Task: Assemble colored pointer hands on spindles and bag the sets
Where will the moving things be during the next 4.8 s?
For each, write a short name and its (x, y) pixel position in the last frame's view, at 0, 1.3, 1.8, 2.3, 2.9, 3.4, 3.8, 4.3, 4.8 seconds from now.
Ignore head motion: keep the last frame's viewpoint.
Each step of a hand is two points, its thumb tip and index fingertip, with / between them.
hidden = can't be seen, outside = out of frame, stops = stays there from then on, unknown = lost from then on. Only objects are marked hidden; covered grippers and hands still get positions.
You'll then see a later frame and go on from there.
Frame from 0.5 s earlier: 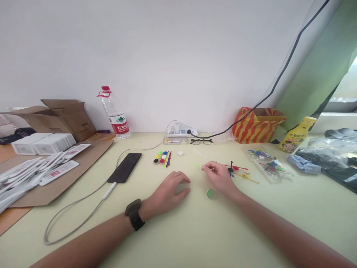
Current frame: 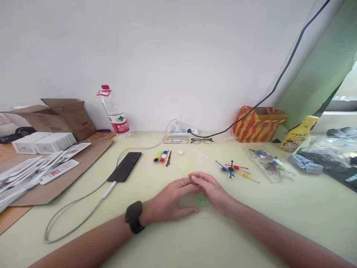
green round spindle base: (201, 200) (189, 179) (187, 177) (191, 179) (190, 177) (189, 176) (191, 180) stops
green pointer hand: (188, 174) (184, 178) (183, 179) (192, 179) (190, 182) (190, 178) (193, 186) (191, 180) (191, 182)
left hand: (198, 213)/(205, 193) (191, 184)/(192, 177) (191, 181)/(191, 171) (190, 180)/(191, 176) (189, 177)/(189, 175) (189, 177)/(189, 175) (192, 184)/(190, 180) (190, 180)/(190, 178) (191, 181)/(192, 179)
right hand: (193, 176)/(190, 177) (197, 176)/(194, 176) (198, 180)/(192, 183) (198, 177)/(193, 178) (200, 179)/(199, 158) (198, 174)/(198, 172) (194, 181)/(198, 181) (205, 169)/(203, 170) (193, 184)/(196, 179)

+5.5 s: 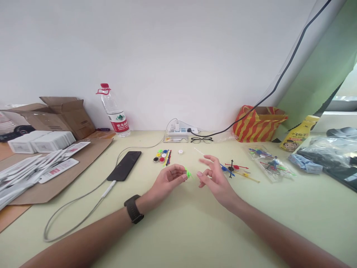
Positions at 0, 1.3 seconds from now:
right hand: (200, 171)/(202, 162) (198, 174)/(201, 176)

